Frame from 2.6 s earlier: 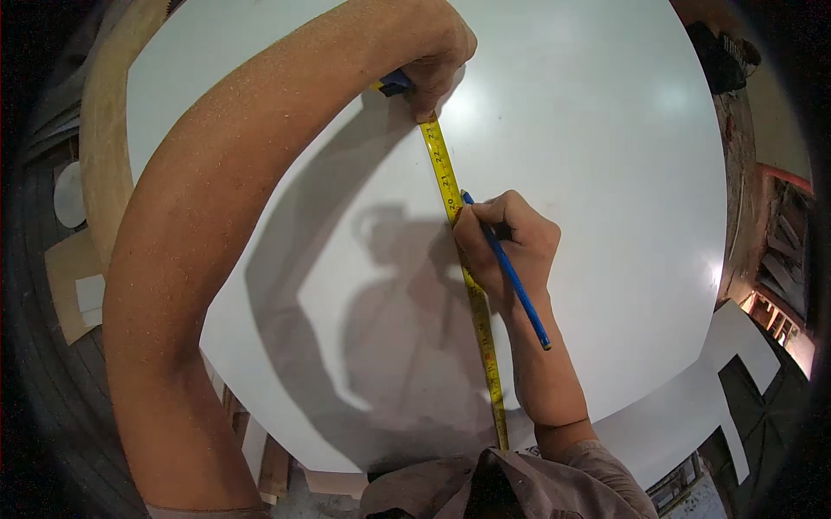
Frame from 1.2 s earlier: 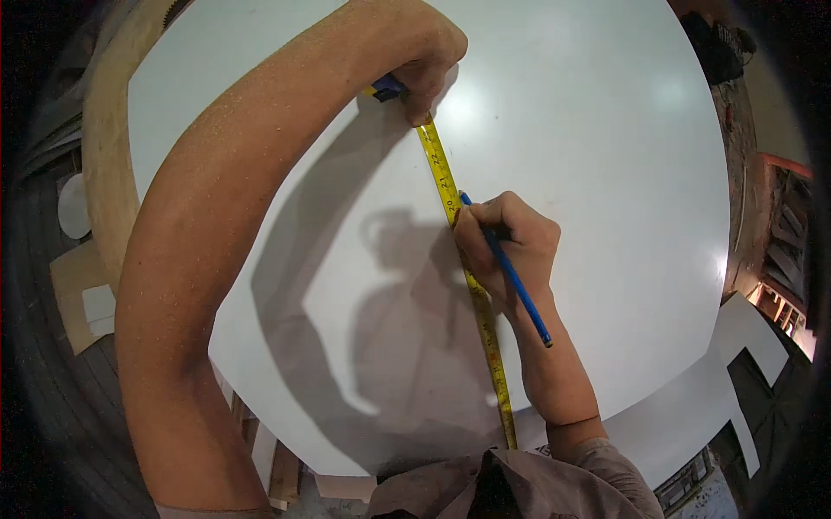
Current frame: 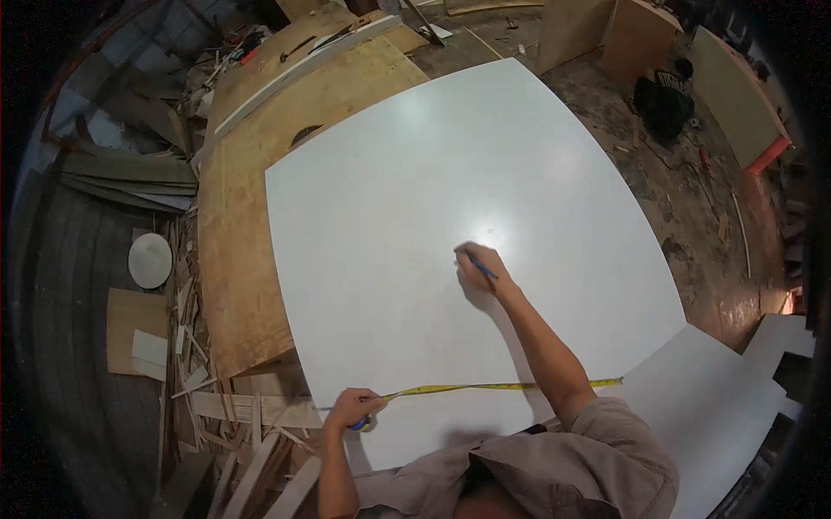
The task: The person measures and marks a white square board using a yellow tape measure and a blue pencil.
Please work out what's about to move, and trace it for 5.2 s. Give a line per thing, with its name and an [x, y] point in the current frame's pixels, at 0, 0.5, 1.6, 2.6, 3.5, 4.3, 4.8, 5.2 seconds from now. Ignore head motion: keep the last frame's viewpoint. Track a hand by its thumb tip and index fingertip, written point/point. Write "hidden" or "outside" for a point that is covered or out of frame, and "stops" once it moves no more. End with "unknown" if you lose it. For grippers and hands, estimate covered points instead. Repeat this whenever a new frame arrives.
yellow and blue tape measure: [361, 422] [397, 428] [424, 413] [506, 257] [515, 206] [517, 207] [489, 217] [490, 218]
blue pencil: [479, 265] [519, 393] [447, 408] [540, 263] [519, 212] [526, 221] [489, 248] [489, 258]
left hand: [383, 402]/[381, 401] [413, 404]/[413, 404] [407, 395]/[412, 388] [408, 271]/[420, 278] [420, 242]/[417, 238] [438, 234]/[439, 232] [440, 236]/[442, 234] [445, 236]/[444, 234]
right hand: [463, 257]/[462, 255] [509, 375]/[505, 357] [412, 401]/[416, 378] [495, 259]/[492, 256] [508, 208]/[506, 206] [508, 211]/[504, 205] [470, 233]/[467, 225] [467, 241]/[468, 238]

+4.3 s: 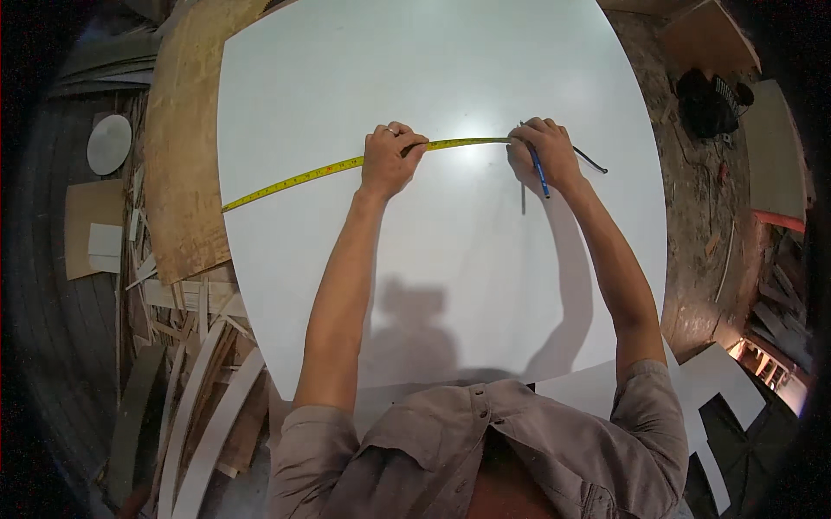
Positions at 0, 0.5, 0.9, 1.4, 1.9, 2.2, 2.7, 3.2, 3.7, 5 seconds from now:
yellow and blue tape measure: [532, 145] [494, 147] [494, 148] [511, 151] [506, 152] [503, 149] [505, 147] [507, 147] [514, 148] [485, 95]
blue pencil: [536, 165] [483, 187] [479, 200] [485, 193] [483, 190] [483, 184] [484, 180] [487, 178] [487, 180] [505, 114]
left hand: [421, 147]/[423, 144] [423, 151]/[425, 147] [430, 152]/[429, 149] [428, 149]/[427, 148] [427, 149]/[426, 147] [425, 148]/[425, 146] [426, 148]/[425, 146] [426, 148]/[426, 146] [426, 150]/[426, 148] [337, 254]/[334, 256]
right hand: [519, 145]/[515, 136] [463, 160]/[462, 149] [457, 168]/[458, 166] [459, 168]/[462, 159] [444, 169]/[453, 163] [445, 162]/[461, 163] [448, 159]/[465, 164] [448, 159]/[464, 164] [450, 160]/[462, 164] [474, 101]/[466, 100]

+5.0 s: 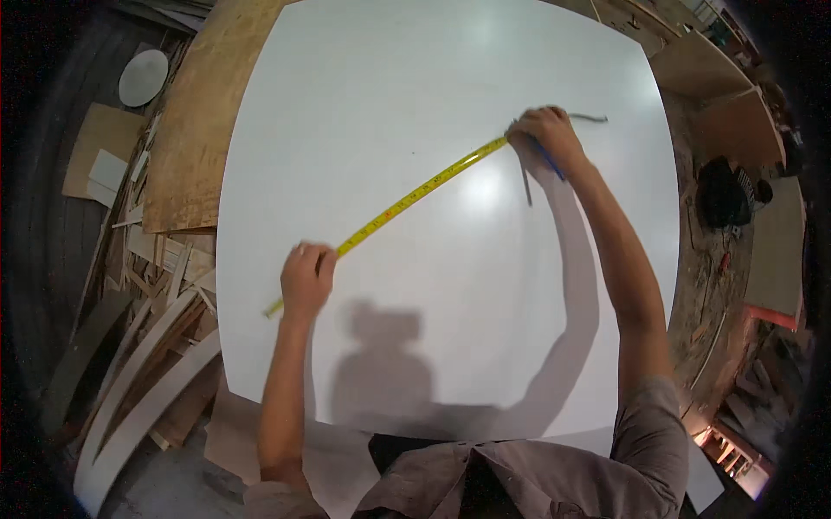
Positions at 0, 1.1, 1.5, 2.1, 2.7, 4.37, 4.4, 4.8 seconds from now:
yellow and blue tape measure: [535, 130] [500, 120] [482, 126] [487, 126] [564, 214] [385, 339] [390, 330] [410, 260]
blue pencil: [547, 156] [472, 98] [480, 114] [448, 120] [593, 230] [595, 357] [598, 359] [568, 378]
left hand: [334, 256]/[330, 257] [368, 436]/[376, 437] [390, 438]/[399, 439] [386, 434]/[389, 440] [322, 435]/[322, 425] [433, 313]/[425, 317] [432, 303]/[424, 307] [467, 235]/[458, 248]
right hand: [519, 135]/[512, 132] [475, 132]/[476, 130] [469, 138]/[468, 129] [457, 136]/[458, 127] [549, 216]/[555, 214] [585, 328]/[579, 321] [582, 328]/[578, 321] [567, 343]/[568, 338]

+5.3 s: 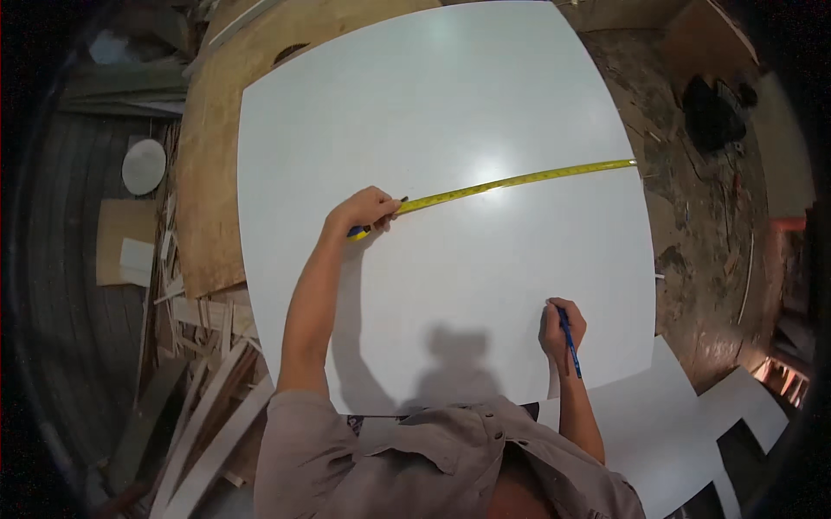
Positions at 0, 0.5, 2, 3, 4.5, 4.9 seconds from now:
yellow and blue tape measure: [358, 231] [348, 219] [363, 242] [358, 244] [365, 260] [368, 268]
blue pencil: [569, 339] [553, 273] [478, 209] [476, 210] [469, 194] [473, 181]
left hand: [401, 204]/[390, 219] [393, 202]/[380, 214] [393, 214]/[383, 214] [394, 213]/[381, 215] [396, 221]/[385, 231] [409, 241]/[399, 251]
right hand: [553, 305]/[552, 304] [523, 243]/[520, 238] [447, 201]/[459, 201] [442, 200]/[457, 201] [439, 185]/[443, 183] [435, 183]/[442, 183]

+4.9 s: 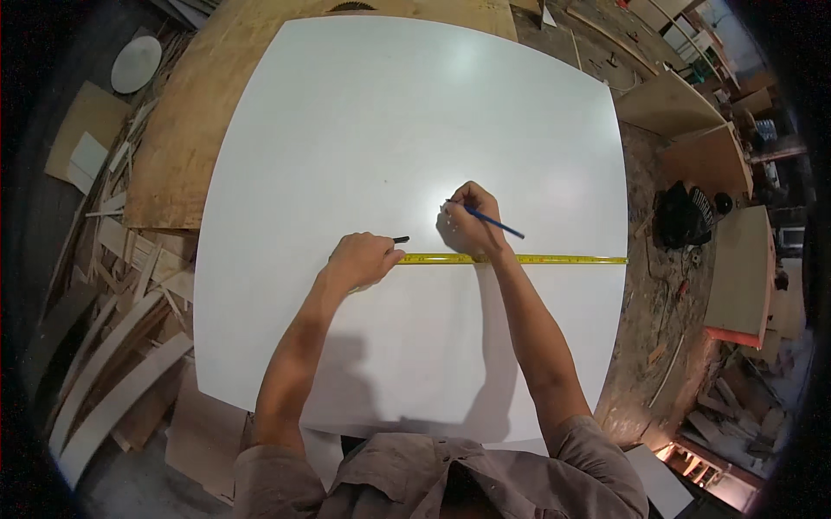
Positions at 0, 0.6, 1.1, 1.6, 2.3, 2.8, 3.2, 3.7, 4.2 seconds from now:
yellow and blue tape measure: [345, 267] [354, 262] [372, 371] [394, 405] [384, 413] [475, 405] [559, 430] [568, 432] [581, 461]
blue pencil: [488, 219] [498, 218] [466, 261] [609, 395] [583, 409] [566, 409] [588, 424] hidden hidden
left hand: [401, 254]/[383, 260] [411, 255]/[395, 263] [423, 349]/[411, 351] [436, 378]/[424, 379] [381, 376]/[377, 374] [496, 360]/[488, 370] [592, 402]/[576, 412] [597, 416]/[589, 398] [609, 455]/[612, 428]
right hand: [450, 206]/[457, 208] [457, 208]/[465, 211] [444, 246]/[439, 239] [618, 376]/[625, 370] [575, 394]/[573, 390] [567, 401]/[566, 387] [588, 409]/[582, 403] [573, 411]/[567, 405] [575, 407]/[568, 404]

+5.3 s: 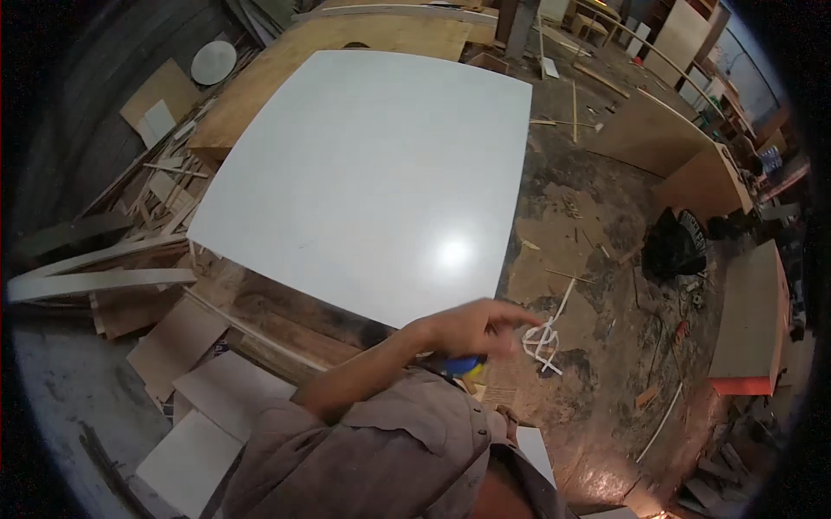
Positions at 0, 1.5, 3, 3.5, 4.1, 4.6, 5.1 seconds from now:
yellow and blue tape measure: [460, 365] [407, 318] stops
blue pencil: hidden [506, 397] [519, 385] [504, 386] stops
left hand: [493, 355]/[518, 326] [429, 295]/[420, 305] stops
right hand: [492, 405]/[490, 409] [497, 392]/[497, 388] stops

